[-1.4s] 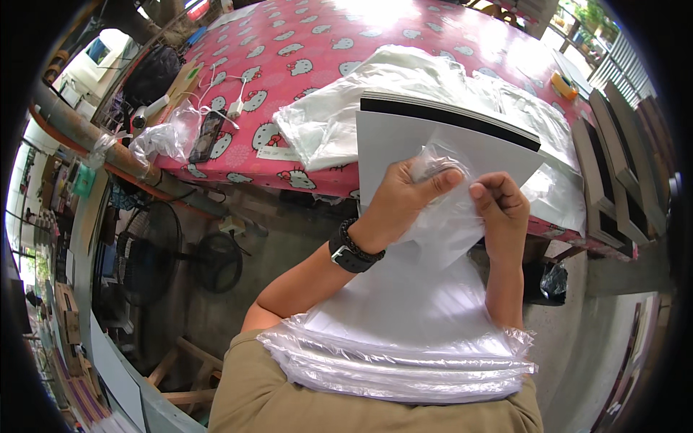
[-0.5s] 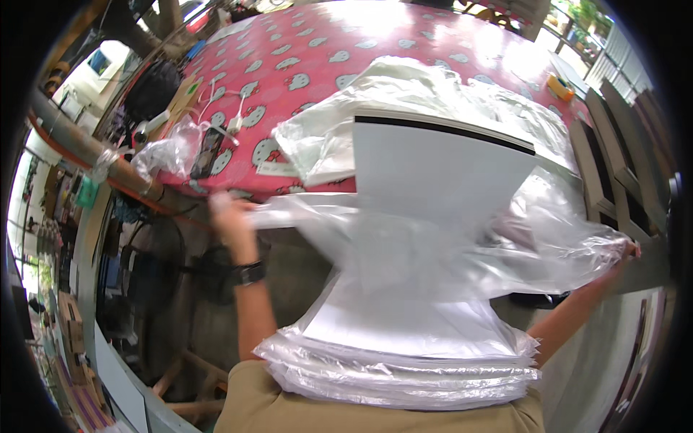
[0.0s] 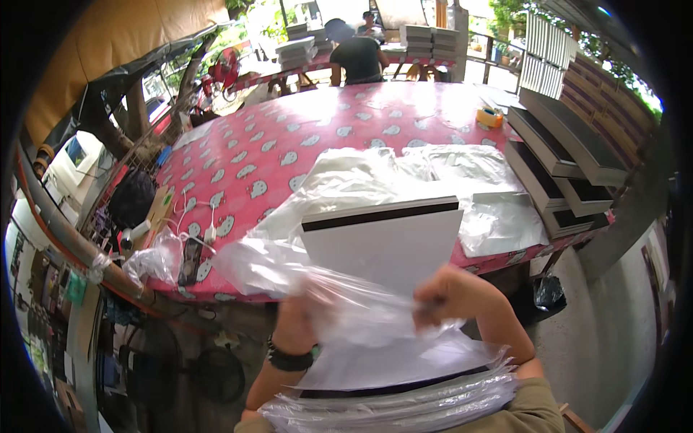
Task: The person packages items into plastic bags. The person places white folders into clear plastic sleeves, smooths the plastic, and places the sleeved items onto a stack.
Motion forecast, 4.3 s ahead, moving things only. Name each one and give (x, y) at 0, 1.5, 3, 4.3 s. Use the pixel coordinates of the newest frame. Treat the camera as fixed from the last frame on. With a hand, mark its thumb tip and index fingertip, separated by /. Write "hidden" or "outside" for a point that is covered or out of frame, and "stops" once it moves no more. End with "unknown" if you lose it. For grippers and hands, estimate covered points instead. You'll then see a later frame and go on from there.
clear plastic sleeve: (341, 298) (389, 283) (397, 365) (397, 365)
clear plastic sleeve: hidden hidden (272, 316) (377, 285)
white and black folder: (384, 254) (388, 287) (395, 358) (395, 358)
left hand: (311, 299)/(325, 290) (291, 263)/(294, 264) (234, 282)/(232, 280) (390, 262)/(390, 267)
right hand: (419, 324)/(421, 320) (474, 245)/(465, 239) (498, 317)/(466, 313) (400, 268)/(402, 272)

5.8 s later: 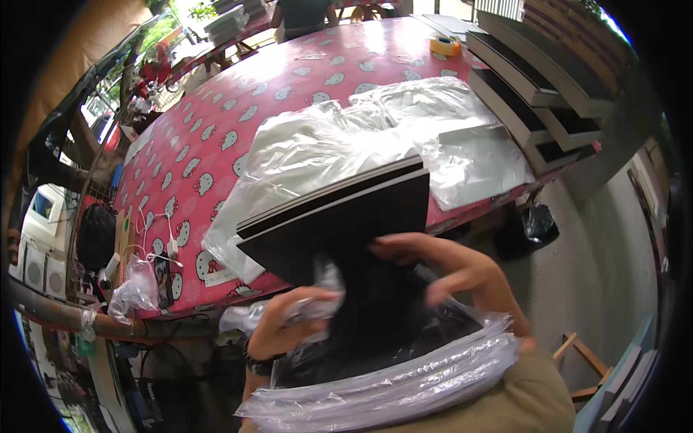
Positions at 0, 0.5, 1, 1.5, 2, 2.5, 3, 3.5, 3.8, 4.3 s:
clear plastic sleeve: (292, 312) (361, 288) (299, 336) (337, 340) (353, 326) (335, 268) (345, 270) (362, 281) (367, 302) (363, 314)
white and black folder: (346, 233) (346, 233) (346, 233) (346, 233) (346, 233) (341, 243) (346, 257) (358, 272) (357, 285) (364, 296)
left hand: (321, 325)/(322, 294) (258, 301)/(263, 291) (201, 346)/(194, 321) (219, 336)/(246, 330) (223, 326)/(245, 329) (243, 272)/(225, 239) (237, 277)/(231, 256) (238, 300)/(228, 288) (273, 306)/(228, 274) (303, 331)/(264, 305)
right hand: (446, 297)/(395, 255) (493, 203)/(473, 212) (402, 255)/(395, 245) (487, 322)/(473, 322) (495, 321)/(459, 318) (451, 201)/(437, 179) (447, 218)/(444, 194) (478, 208)/(455, 201) (464, 242)/(448, 205) (456, 242)/(445, 211)

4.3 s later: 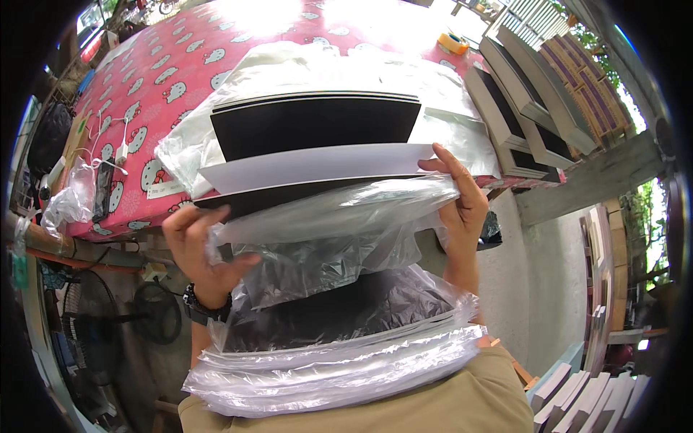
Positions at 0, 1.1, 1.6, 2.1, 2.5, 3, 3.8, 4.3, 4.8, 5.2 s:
clear plastic sleeve: (336, 233) (322, 254) (314, 281) (337, 269) (339, 293) (338, 186) (328, 273) (322, 273) (332, 283) (327, 303)
white and black folder: (330, 222) (320, 238) (325, 285) (328, 256) (330, 282) (337, 207) (327, 267) (320, 269) (327, 278) (324, 298)
left hand: (259, 246)/(221, 207) (175, 199)/(183, 195) (189, 191)/(196, 168) (249, 235)/(250, 229) (238, 257)/(246, 240) (239, 229)/(239, 228) (260, 233)/(253, 230) (254, 234)/(246, 232) (178, 219)/(183, 210) (270, 261)/(284, 255)
right hand: (440, 184)/(438, 151) (456, 190)/(437, 166) (470, 190)/(414, 186) (391, 240)/(380, 232) (415, 244)/(407, 249) (436, 180)/(414, 176) (381, 232)/(377, 234) (371, 211)/(368, 212) (439, 224)/(420, 230) (351, 252)/(341, 245)

